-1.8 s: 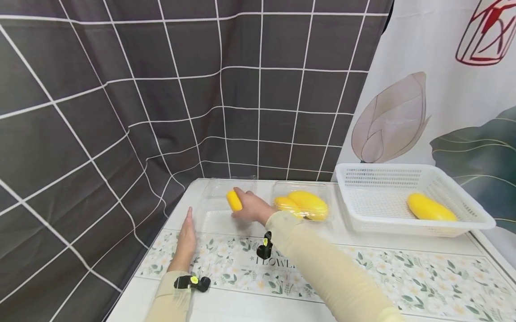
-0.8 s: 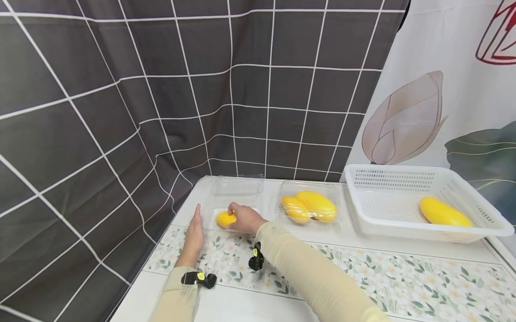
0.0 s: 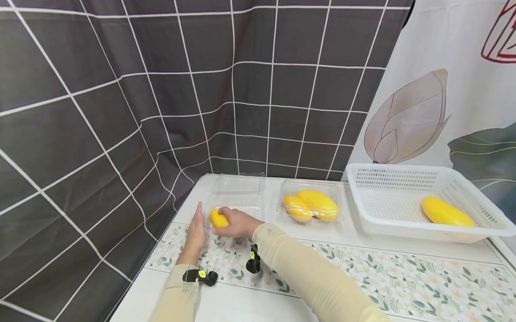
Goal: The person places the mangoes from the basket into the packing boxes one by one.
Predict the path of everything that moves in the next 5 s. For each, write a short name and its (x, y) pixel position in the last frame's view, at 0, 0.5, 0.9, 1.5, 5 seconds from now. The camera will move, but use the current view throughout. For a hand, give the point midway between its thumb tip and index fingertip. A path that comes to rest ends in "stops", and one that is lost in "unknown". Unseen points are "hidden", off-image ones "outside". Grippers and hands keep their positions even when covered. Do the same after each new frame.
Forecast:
right hand: (218, 222) (223, 209) (257, 171) (338, 148) unknown

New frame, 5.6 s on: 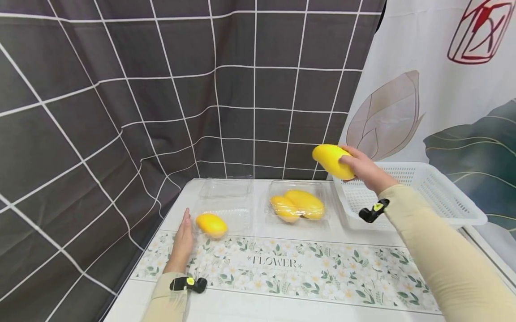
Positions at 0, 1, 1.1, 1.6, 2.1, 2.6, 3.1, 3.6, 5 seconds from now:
large yellow mango: (335, 161) (257, 187) (249, 193) (234, 203) (231, 211) (230, 213) (225, 214) (226, 214) (229, 218)
right hand: (342, 152) (261, 180) (255, 185) (239, 196) (234, 204) (237, 206) (232, 209) (228, 213) (255, 195)

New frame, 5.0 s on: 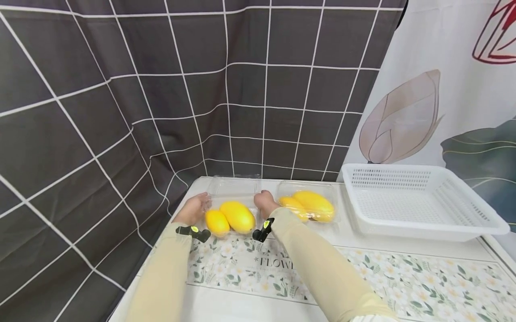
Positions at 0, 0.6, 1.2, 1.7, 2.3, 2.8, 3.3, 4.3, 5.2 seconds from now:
right hand: (264, 195) (263, 194) (259, 189) (261, 175) (256, 178) (253, 195) (253, 208) (259, 213) (264, 207)

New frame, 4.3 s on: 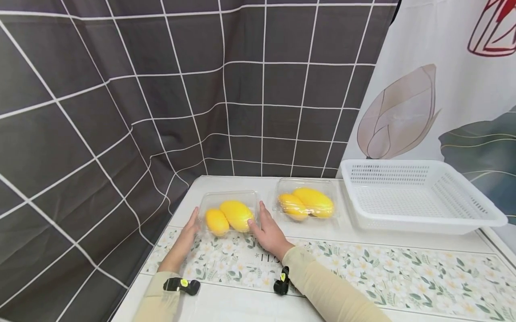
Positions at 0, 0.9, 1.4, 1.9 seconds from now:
small yellow mango: (217, 222) (221, 213) stops
large yellow mango: (237, 216) (239, 205) stops
clear plastic clamshell box: (229, 214) (233, 205) (234, 203) hidden

